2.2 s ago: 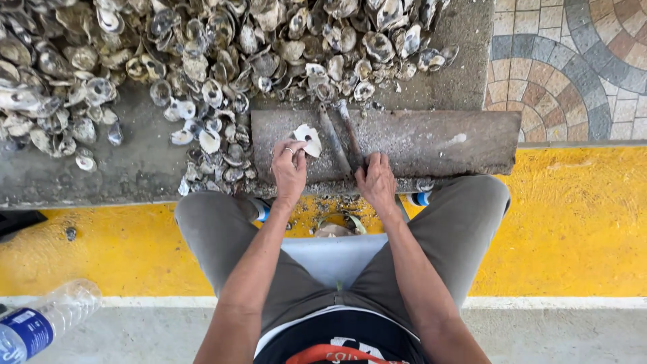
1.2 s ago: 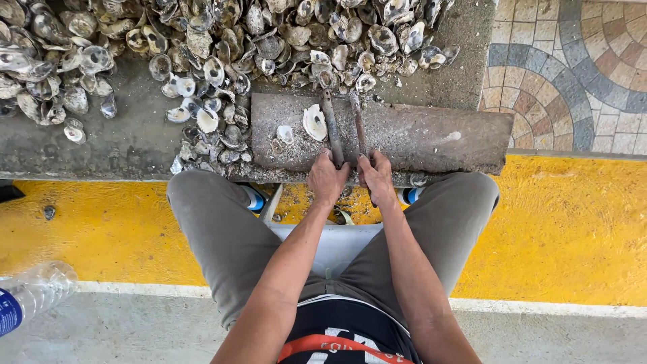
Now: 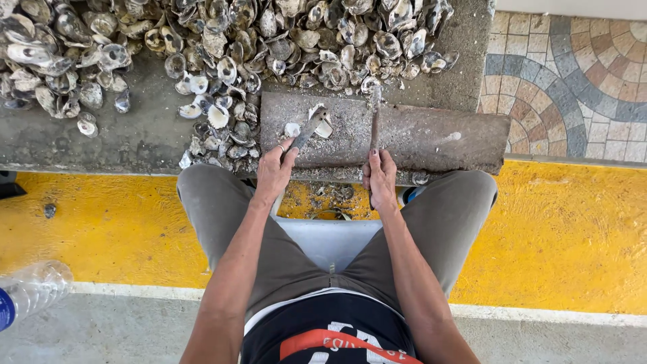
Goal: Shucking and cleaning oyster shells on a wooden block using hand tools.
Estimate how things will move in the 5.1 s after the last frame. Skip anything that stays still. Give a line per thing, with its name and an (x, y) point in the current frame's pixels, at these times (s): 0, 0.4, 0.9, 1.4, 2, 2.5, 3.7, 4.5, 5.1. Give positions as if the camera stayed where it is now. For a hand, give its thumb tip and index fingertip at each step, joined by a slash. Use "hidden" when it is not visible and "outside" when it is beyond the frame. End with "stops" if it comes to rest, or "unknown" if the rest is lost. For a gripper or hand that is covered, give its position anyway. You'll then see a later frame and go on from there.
gray metal punch tool: (304, 135) (305, 137) (308, 140) (311, 140) (308, 141) (316, 142) (356, 158) (356, 157) (348, 154)
rusty metal hammer: (375, 131) (365, 133) (355, 139) (356, 116) (335, 137) (353, 141) (373, 127) (372, 128) (373, 120)
flat white oyster shell: (320, 121) (320, 121) (320, 121) (320, 121) (320, 121) (320, 121) (315, 145) (163, 8) hidden
left hand: (295, 150)/(292, 139) (295, 151)/(292, 139) (297, 155)/(294, 139) (299, 155)/(296, 139) (298, 158)/(295, 142) (308, 157)/(303, 145) (309, 144)/(304, 142) (191, 1)/(192, 8) outside
right hand: (374, 151)/(369, 158) (370, 160)/(362, 167) (360, 164)/(355, 169) (363, 156)/(368, 135) (347, 164)/(347, 137) (343, 166)/(347, 166) (357, 144)/(362, 143) (357, 142)/(362, 141) (350, 139)/(358, 135)

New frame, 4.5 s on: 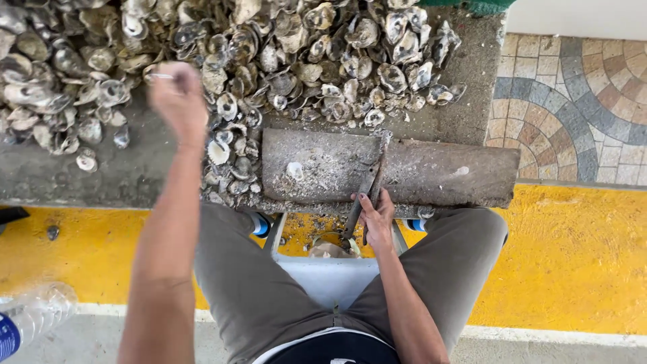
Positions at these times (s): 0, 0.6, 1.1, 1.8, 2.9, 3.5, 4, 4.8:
gray metal punch tool: (360, 202) (355, 195) (355, 192) (355, 198) (358, 213) (338, 213) (329, 194) (333, 192)
rusty metal hammer: (377, 180) (377, 169) (377, 164) (379, 169) (376, 188) (356, 215) (386, 214) (364, 201)
left hand: (191, 68)/(191, 74) (385, 38)/(404, 15) (409, 61)/(424, 33) (329, 80)/(333, 75) (330, 172)/(321, 170) (334, 223)/(336, 215) (324, 203)/(325, 194) (329, 202)/(328, 193)
right hand: (362, 194)/(366, 191) (354, 190)/(363, 184) (355, 186)/(363, 181) (356, 189)/(365, 185) (357, 201)/(365, 197) (337, 244)/(348, 230) (376, 233)/(373, 235) (374, 228)/(380, 206)

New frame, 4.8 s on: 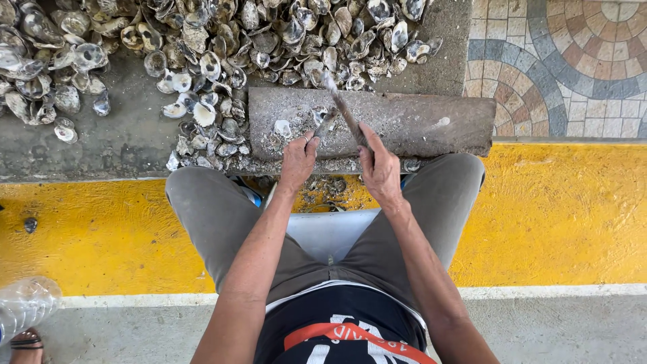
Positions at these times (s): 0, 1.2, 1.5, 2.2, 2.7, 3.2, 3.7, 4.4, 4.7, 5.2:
gray metal punch tool: (319, 130) (313, 132) (329, 148) (334, 152) (339, 149) (344, 151) (344, 146) (343, 142) (344, 139) (361, 139)
rusty metal hammer: (350, 119) (342, 122) (347, 128) (345, 125) (350, 126) (354, 134) (356, 128) (353, 121) (355, 116) (378, 117)
small gray and white oyster shell: (321, 117) (321, 117) (321, 117) (316, 125) (294, 122) (298, 142) hidden hidden hidden hidden
oval gray oyster shell: hidden hidden hidden hidden hidden hidden hidden hidden (289, 22) (329, 97)
left hand: (317, 140)/(315, 134) (314, 137)/(312, 130) (324, 151)/(326, 139) (314, 127)/(313, 123) (296, 129)/(294, 126) (297, 146)/(292, 148) outside (290, 26)/(271, 22) (293, 45)/(290, 40) (314, 131)/(326, 109)
right hand: (362, 147)/(365, 122) (353, 148)/(356, 123) (334, 154)/(343, 152) (332, 160)/(336, 148) (337, 156)/(343, 145) (341, 153)/(345, 148) (338, 148)/(345, 142) (337, 148)/(345, 139) (339, 144)/(347, 137) (359, 139)/(366, 130)

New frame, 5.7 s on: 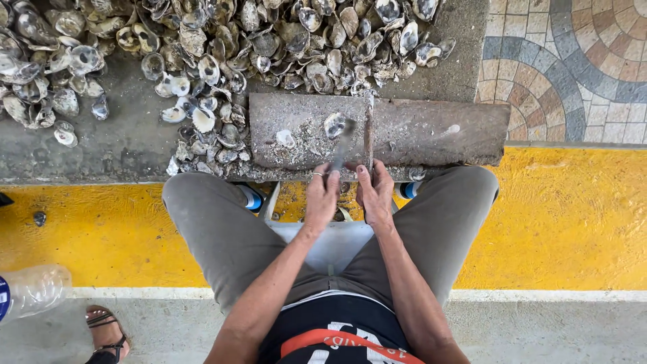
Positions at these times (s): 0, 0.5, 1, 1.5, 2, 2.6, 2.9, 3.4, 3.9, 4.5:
gray metal punch tool: (338, 155) (314, 154) (320, 159) (323, 159) (323, 158) (323, 157) (325, 158) (326, 157) (325, 155) (294, 165)
rusty metal hammer: (369, 144) (367, 146) (363, 142) (358, 147) (360, 146) (360, 147) (356, 151) (365, 150) (364, 145) (363, 127)
left hand: (338, 174)/(334, 167) (308, 167)/(313, 170) (314, 172)/(307, 164) (319, 171)/(312, 163) (316, 171)/(310, 163) (317, 169)/(312, 162) (318, 171)/(312, 163) (317, 170)/(315, 163) (319, 171)/(312, 163) (283, 167)/(308, 168)
right hand: (360, 167)/(356, 166) (365, 169)/(355, 167) (364, 170)/(356, 165) (362, 176)/(363, 162) (364, 176)/(365, 161) (364, 176)/(365, 161) (360, 180)/(368, 158) (373, 184)/(375, 159) (371, 176)/(376, 150) (354, 176)/(364, 137)

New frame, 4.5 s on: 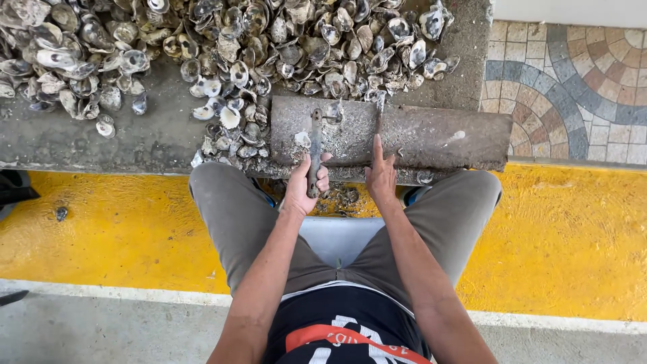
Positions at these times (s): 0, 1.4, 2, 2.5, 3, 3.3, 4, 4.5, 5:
gray metal punch tool: (314, 154) (326, 161) (336, 162) (346, 156) (354, 156) (367, 154) (359, 146) stops
oval gray oyster shell: (333, 113) (311, 118) (314, 119) (308, 119) (304, 145) (285, 160) hidden hidden hidden
left hand: (305, 155)/(327, 158) (293, 109)/(318, 110) (304, 108)/(321, 113) (296, 112)/(315, 110) (293, 134)/(304, 140) (269, 147)/(279, 150) (236, 43)/(238, 42) (359, 31)/(359, 4) (376, 17)/outside
right hand: (369, 172)/(380, 134) (337, 186)/(344, 175) (343, 183)/(337, 186) (351, 178)/(341, 178) (359, 171)/(348, 175) (372, 167)/(360, 173) (363, 160)/(353, 165) (358, 158)/(352, 167) (357, 156)/(353, 165)

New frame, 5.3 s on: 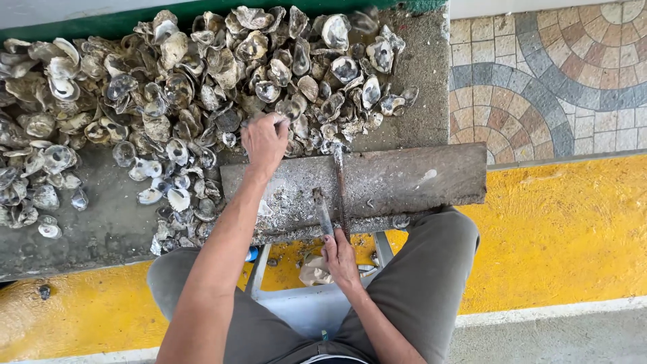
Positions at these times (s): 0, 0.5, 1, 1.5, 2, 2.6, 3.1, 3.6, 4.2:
gray metal punch tool: (325, 218) (325, 215) (325, 214) (329, 218) (321, 229) (281, 217) (295, 208) stops
rusty metal hammer: (342, 188) (342, 188) (342, 188) (342, 188) (342, 188) (346, 190) (353, 194) (332, 202) (337, 199)
round dark-centered oyster shell: hidden hidden hidden (304, 182) (298, 194) stops
left hand: (288, 123)/(284, 120) (337, 83)/(357, 53) (325, 106)/(332, 102) (306, 195)/(301, 186) (310, 240)/(309, 235) (276, 224)/(291, 225) (291, 217)/(292, 214) stops
right hand: (327, 236)/(325, 243) (328, 234)/(329, 237) (329, 231)/(330, 235) (332, 235)/(329, 240) (327, 247)/(323, 246) (337, 240)/(353, 230) (342, 229)/(346, 230) (339, 254)/(344, 231) (342, 257)/(344, 245)

